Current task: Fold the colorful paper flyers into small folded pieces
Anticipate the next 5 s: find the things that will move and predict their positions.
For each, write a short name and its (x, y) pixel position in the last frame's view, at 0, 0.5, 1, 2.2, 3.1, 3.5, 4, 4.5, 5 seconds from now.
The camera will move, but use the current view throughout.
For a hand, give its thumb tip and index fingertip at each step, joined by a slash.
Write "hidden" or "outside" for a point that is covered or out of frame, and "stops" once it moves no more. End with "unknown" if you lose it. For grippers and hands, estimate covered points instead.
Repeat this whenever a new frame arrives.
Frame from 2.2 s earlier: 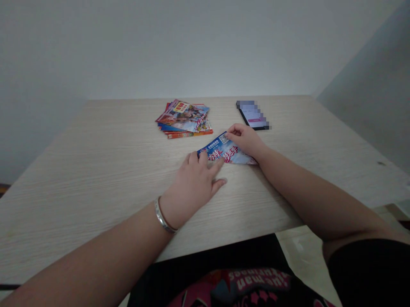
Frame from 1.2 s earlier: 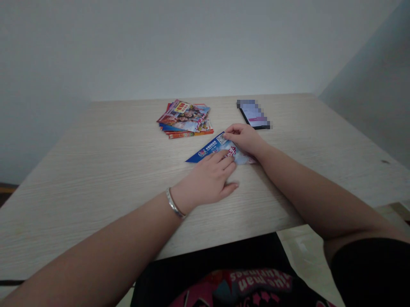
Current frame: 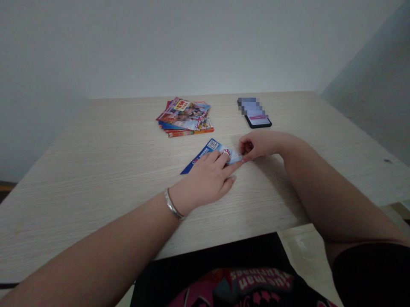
blue and orange paper flyer: (216, 153) (217, 152) (221, 146) (219, 147) (219, 144) (215, 140) (214, 140) (218, 148) (220, 147)
left hand: (236, 178)/(243, 163) (236, 179)/(240, 164) (227, 176)/(230, 157) (207, 156)/(210, 155) (212, 147)/(207, 153) (203, 142)/(198, 147) (202, 143)/(201, 147) (212, 149)/(212, 152) (201, 153)/(202, 155)
right hand: (243, 162)/(244, 157) (255, 159)/(253, 156) (238, 159)/(233, 155) (230, 159)/(228, 155) (229, 149)/(226, 148) (245, 140)/(242, 139) (240, 136)/(237, 128) (225, 149)/(221, 151) (236, 148)/(234, 150)

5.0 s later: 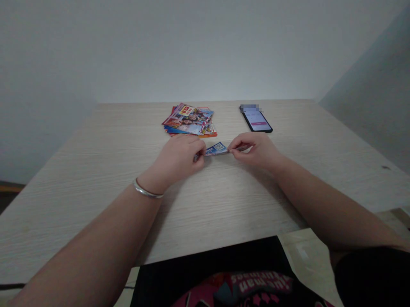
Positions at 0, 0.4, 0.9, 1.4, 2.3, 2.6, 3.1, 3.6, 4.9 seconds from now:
left hand: (199, 155)/(200, 157) (206, 155)/(208, 157) (204, 156)/(204, 158) (199, 155)/(197, 157) (183, 148)/(182, 150) (199, 151)/(196, 151) (205, 162)/(208, 149) (209, 155)/(217, 155) (208, 163)/(205, 166)
right hand: (232, 151)/(230, 153) (228, 152)/(226, 154) (227, 152)/(227, 155) (235, 147)/(238, 147) (242, 142)/(244, 141) (234, 159)/(232, 159) (228, 156)/(225, 141) (232, 150)/(232, 150) (228, 175)/(216, 161)

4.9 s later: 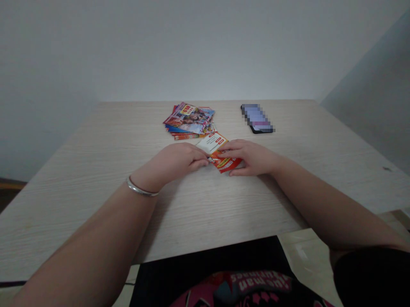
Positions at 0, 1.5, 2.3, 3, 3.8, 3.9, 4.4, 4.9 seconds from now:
blue and orange paper flyer: (216, 152) (212, 156) (212, 162) (213, 156) stops
left hand: (208, 163)/(205, 165) (209, 143)/(214, 142) (210, 144)/(211, 155) (211, 153)/(212, 143) (209, 143)/(213, 144) (209, 143)/(212, 144) (208, 143)/(210, 149) (209, 143)/(210, 147)
right hand: (228, 175)/(216, 160) (221, 150)/(227, 152) (220, 152)/(226, 154) (216, 153)/(223, 150) (214, 151)/(219, 150) stops

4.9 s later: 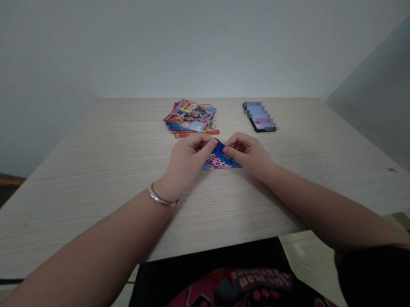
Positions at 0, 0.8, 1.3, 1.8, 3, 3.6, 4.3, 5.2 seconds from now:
blue and orange paper flyer: (218, 158) (222, 160) (224, 162) (228, 164) (233, 156) stops
left hand: (215, 142)/(217, 147) (219, 147)/(221, 147) (222, 150)/(222, 149) (221, 156)/(220, 150) (232, 186)/(234, 164) (232, 188)/(231, 165) (231, 183)/(229, 164) (227, 180)/(227, 164)
right hand: (221, 151)/(226, 151) (222, 146)/(224, 144) (222, 146)/(225, 147) (224, 143)/(227, 147) (233, 139)/(234, 141) (234, 137)/(235, 139) stops

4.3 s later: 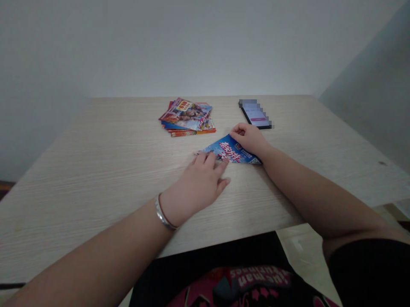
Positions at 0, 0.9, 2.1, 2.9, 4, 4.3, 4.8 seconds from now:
blue and orange paper flyer: (229, 151) (228, 151) (221, 151) (222, 151) (224, 152) (223, 150) (220, 152)
left hand: (228, 181)/(226, 162) (224, 178)/(223, 163) (219, 175)/(225, 166) (219, 172)/(223, 167) (228, 177)/(227, 167) (226, 174)/(228, 166) (204, 168)/(193, 175)
right hand: (230, 134)/(232, 137) (230, 134)/(232, 136) (226, 161)/(228, 159) (234, 161)/(242, 155) (256, 150)/(255, 152) (229, 163)/(236, 157) (229, 164)/(237, 159)

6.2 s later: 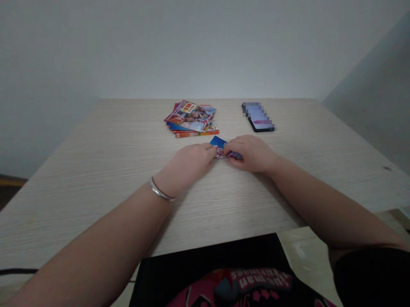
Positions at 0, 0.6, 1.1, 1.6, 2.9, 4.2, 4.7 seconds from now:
blue and orange paper flyer: (218, 149) (219, 147) (220, 148) (221, 141) (220, 152) (222, 155) (228, 154)
left hand: (210, 158)/(210, 159) (217, 151)/(212, 155) (214, 148)/(207, 154) (205, 139)/(201, 145) (216, 156)/(216, 158) (204, 159)/(205, 160) (193, 155)/(192, 157)
right hand: (229, 159)/(224, 158) (224, 152)/(222, 152) (233, 149)/(233, 149) (249, 138)/(248, 138) (224, 157)/(222, 160) (235, 162)/(234, 165) (242, 161)/(241, 163)

